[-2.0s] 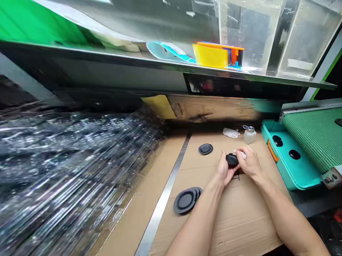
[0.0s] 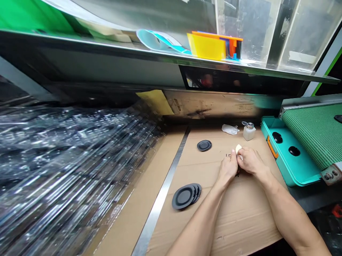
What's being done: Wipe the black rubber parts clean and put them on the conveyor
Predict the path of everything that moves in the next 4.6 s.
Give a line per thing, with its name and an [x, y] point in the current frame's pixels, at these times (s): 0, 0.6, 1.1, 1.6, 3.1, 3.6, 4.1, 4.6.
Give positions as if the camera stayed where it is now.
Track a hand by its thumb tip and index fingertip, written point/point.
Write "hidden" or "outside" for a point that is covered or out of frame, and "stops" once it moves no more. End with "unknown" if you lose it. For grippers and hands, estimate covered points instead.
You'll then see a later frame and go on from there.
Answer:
round black rubber part: [238, 162] [226, 157] [223, 153] [228, 151] [227, 152] [235, 153] [235, 159] [235, 165]
cream wiping sponge: [238, 149] [240, 151] [241, 144] [226, 153] [244, 143] [241, 146] [249, 148] [248, 147]
left hand: [236, 150]/[239, 165] [221, 151]/[233, 153] [215, 148]/[228, 147] [223, 148]/[231, 145] [220, 148]/[228, 145] [244, 157]/[228, 139] [241, 153]/[240, 155] [244, 171]/[239, 158]
right hand: [238, 156]/[239, 158] [247, 154]/[248, 157] [239, 149]/[238, 143] [227, 156]/[226, 151] [243, 148]/[242, 147] [241, 154]/[240, 151] [250, 152]/[252, 149] [247, 151]/[248, 147]

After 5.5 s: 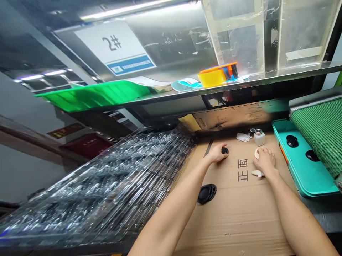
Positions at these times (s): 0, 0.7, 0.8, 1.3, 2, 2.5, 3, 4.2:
round black rubber part: [225, 150] [221, 150] [220, 151] [217, 151] stops
round black rubber part: hidden outside outside [267, 138] [237, 158] [238, 156] [239, 157] [242, 160]
cream wiping sponge: [256, 154] [254, 155] [253, 155] [247, 154] [238, 152] [240, 152] [243, 160] [246, 150]
left hand: [227, 156]/[227, 145] [311, 112]/[306, 108] outside/[337, 106] [272, 130]/[271, 129] [236, 154]/[241, 151] [236, 153]/[241, 151] [235, 152]/[240, 150] [237, 155]/[243, 152]

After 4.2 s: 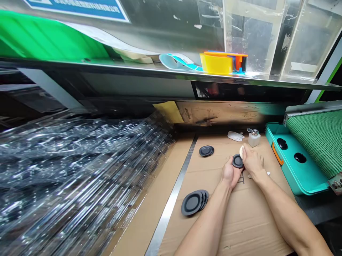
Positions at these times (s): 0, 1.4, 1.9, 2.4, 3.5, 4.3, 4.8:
round black rubber part: [238, 161] [231, 158] [235, 160] [240, 166] [242, 168] stops
cream wiping sponge: [242, 151] [250, 157] stops
white cloth-wrapped trimming tool: [268, 173] hidden [246, 158] hidden hidden hidden hidden
left hand: [232, 156]/[240, 153] [226, 154]/[234, 153] [229, 154]/[239, 155] [236, 153]/[242, 164] [239, 155]/[245, 165] [241, 156]/[247, 167] [241, 157]/[247, 167]
right hand: [241, 155]/[241, 148] [253, 157]/[257, 155] [248, 159]/[249, 162] [243, 159]/[243, 163] [244, 161]/[244, 165] stops

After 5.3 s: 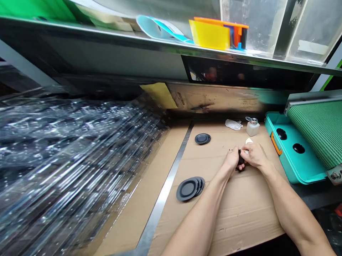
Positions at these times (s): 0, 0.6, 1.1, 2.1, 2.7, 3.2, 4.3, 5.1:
round black rubber part: [240, 157] [229, 152] [232, 151] [232, 153] [230, 150] [231, 151] [231, 149] [238, 150]
white cloth-wrapped trimming tool: hidden [245, 144] hidden hidden [236, 149] [234, 157] [250, 176] [250, 176]
left hand: [238, 148]/[245, 156] [226, 147]/[238, 146] [229, 144]/[239, 143] [227, 143]/[240, 145] [225, 144]/[234, 141] [225, 144]/[234, 141] [226, 142]/[232, 142] [248, 156]/[233, 137]
right hand: [243, 152]/[243, 157] [247, 141]/[244, 141] [234, 151]/[233, 153] [234, 152]/[230, 150] [237, 152]/[233, 152] [238, 159]/[236, 162] [246, 149]/[247, 147] [246, 150]/[246, 146]

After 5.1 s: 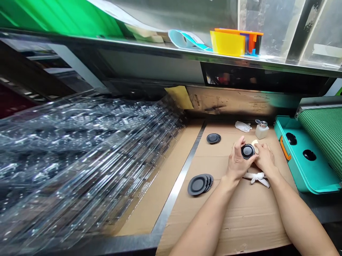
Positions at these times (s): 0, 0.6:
left hand: [256, 157]/[243, 138] [245, 152]/[244, 152]

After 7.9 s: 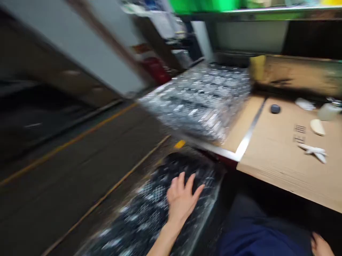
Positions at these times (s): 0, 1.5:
left hand: [203, 185]/[197, 175] outside

